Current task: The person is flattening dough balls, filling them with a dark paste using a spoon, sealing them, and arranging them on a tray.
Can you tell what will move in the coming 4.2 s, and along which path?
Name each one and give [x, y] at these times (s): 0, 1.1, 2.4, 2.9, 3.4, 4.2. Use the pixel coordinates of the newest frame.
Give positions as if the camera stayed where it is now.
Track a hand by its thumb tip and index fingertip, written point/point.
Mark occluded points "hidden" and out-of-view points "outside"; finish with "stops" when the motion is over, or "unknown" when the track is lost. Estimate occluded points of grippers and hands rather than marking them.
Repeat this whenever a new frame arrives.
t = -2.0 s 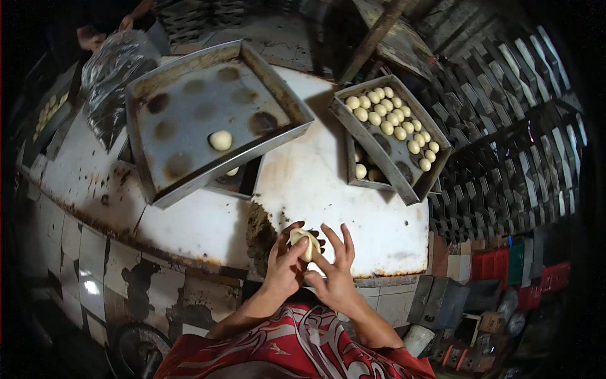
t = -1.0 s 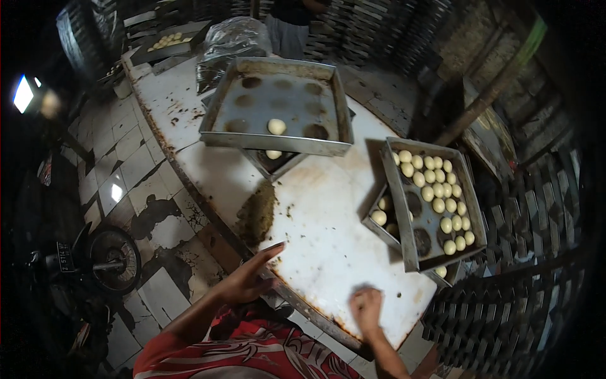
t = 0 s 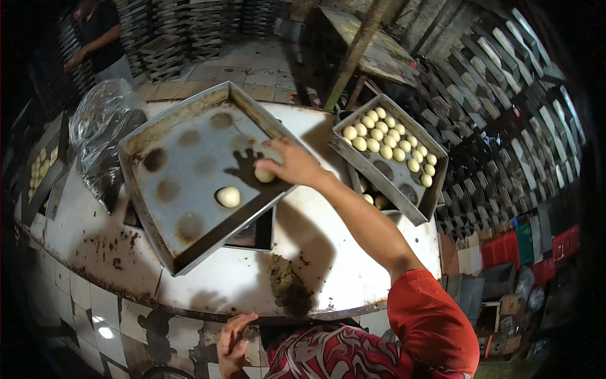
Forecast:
pale dough ball: hidden [329, 344] [301, 321] [320, 276] [391, 285] hidden
left hand: [249, 339]/[246, 316] [325, 345]/[327, 330] [298, 339]/[298, 308] [321, 285]/[324, 264] [398, 292]/[387, 268] [342, 327]/[333, 309]
right hand: [269, 165]/[277, 146] [355, 362]/[354, 356] [294, 269]/[292, 261] [329, 305]/[328, 281] [402, 292]/[402, 284] [381, 243]/[381, 243]

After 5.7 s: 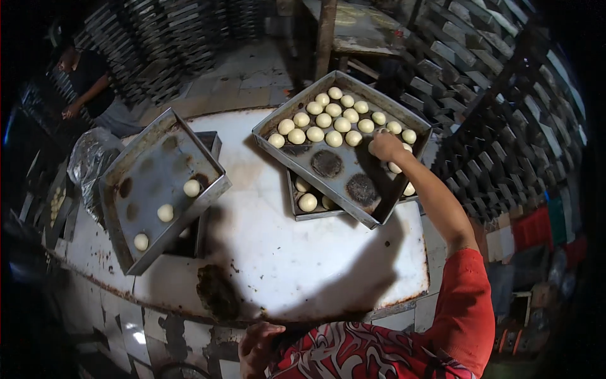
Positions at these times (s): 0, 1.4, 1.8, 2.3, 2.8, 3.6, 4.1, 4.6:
pale dough ball: [375, 148] [267, 352] [209, 333] [212, 298] [311, 277] [177, 231] [127, 204] [130, 210]
left hand: [261, 345]/[269, 327] [282, 355]/[272, 348] [214, 348]/[206, 327] [220, 300]/[220, 278] [313, 282]/[311, 266] [248, 346]/[248, 331] [167, 328]/[173, 313] [166, 334]/[178, 316]
right hand: [373, 143]/[376, 139] [234, 298]/[227, 292] [251, 289]/[243, 290] [226, 326]/[225, 303] [342, 308]/[336, 297] [333, 272]/[330, 270] [127, 205]/[131, 193] [217, 160]/[225, 151]

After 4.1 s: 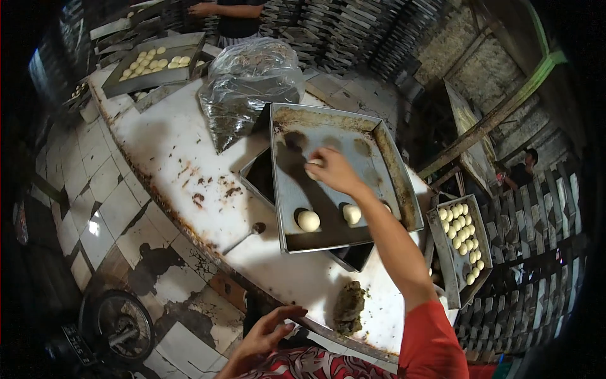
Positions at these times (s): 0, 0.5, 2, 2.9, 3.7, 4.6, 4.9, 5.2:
pale dough ball: [314, 169] [296, 172] stops
pale dough ball: hidden hidden outside [378, 311] [411, 325] [404, 295] [335, 174] [331, 173]
left hand: [293, 326]/[299, 310] [315, 338]/[324, 320] outside [380, 313]/[378, 294] [409, 332]/[421, 311] [310, 309]/[315, 296] [268, 305]/[272, 293] [286, 334]/[295, 327]
right hand: [309, 168]/[314, 158] [432, 217]/[435, 213] [362, 300]/[353, 292] [396, 344]/[400, 329] [419, 317]/[418, 310] [400, 295]/[395, 283] [329, 179]/[334, 169] [422, 209]/[425, 203]

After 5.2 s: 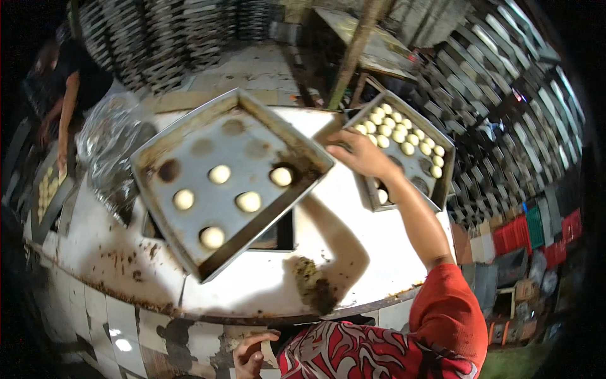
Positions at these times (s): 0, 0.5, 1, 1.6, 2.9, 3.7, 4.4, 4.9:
pale dough ball: hidden [388, 145] [355, 349] [359, 351] [431, 250] [343, 184] [267, 134] [257, 145]
left hand: [260, 351]/[267, 339] [350, 349]/[341, 339] [365, 351]/[359, 342] [369, 354]/[357, 348] [425, 258]/[433, 239] [375, 292]/[380, 278] [260, 348]/[255, 333] [275, 360]/[274, 345]
right hand: [330, 151]/[333, 140] [390, 150]/[387, 142] [394, 356]/[387, 356] [314, 276]/[313, 274] [436, 261]/[427, 259] [420, 260]/[420, 253] [269, 139]/[269, 127] [374, 137]/[379, 133]

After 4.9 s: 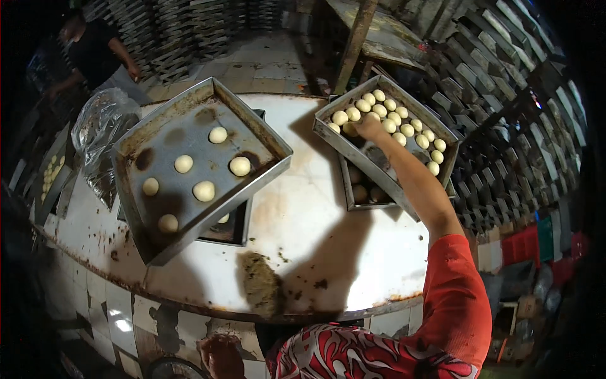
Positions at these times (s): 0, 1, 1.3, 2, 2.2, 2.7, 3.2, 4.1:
pale dough ball: [350, 128] outside [312, 372] [345, 287] [333, 278] hidden hidden [162, 143]
left hand: [207, 353]/[210, 339] outside/[316, 376] [316, 376]/[308, 363] [340, 289]/[330, 261] [333, 284]/[325, 260] [329, 312]/[329, 281] [300, 358]/[302, 343] [181, 329]/[181, 310]
right hand: [347, 124]/[354, 119] [304, 272]/[304, 265] [297, 292]/[295, 287] [349, 278]/[345, 266] [339, 301]/[337, 290] [348, 287]/[348, 280] [364, 278]/[365, 273] [179, 132]/[189, 120]

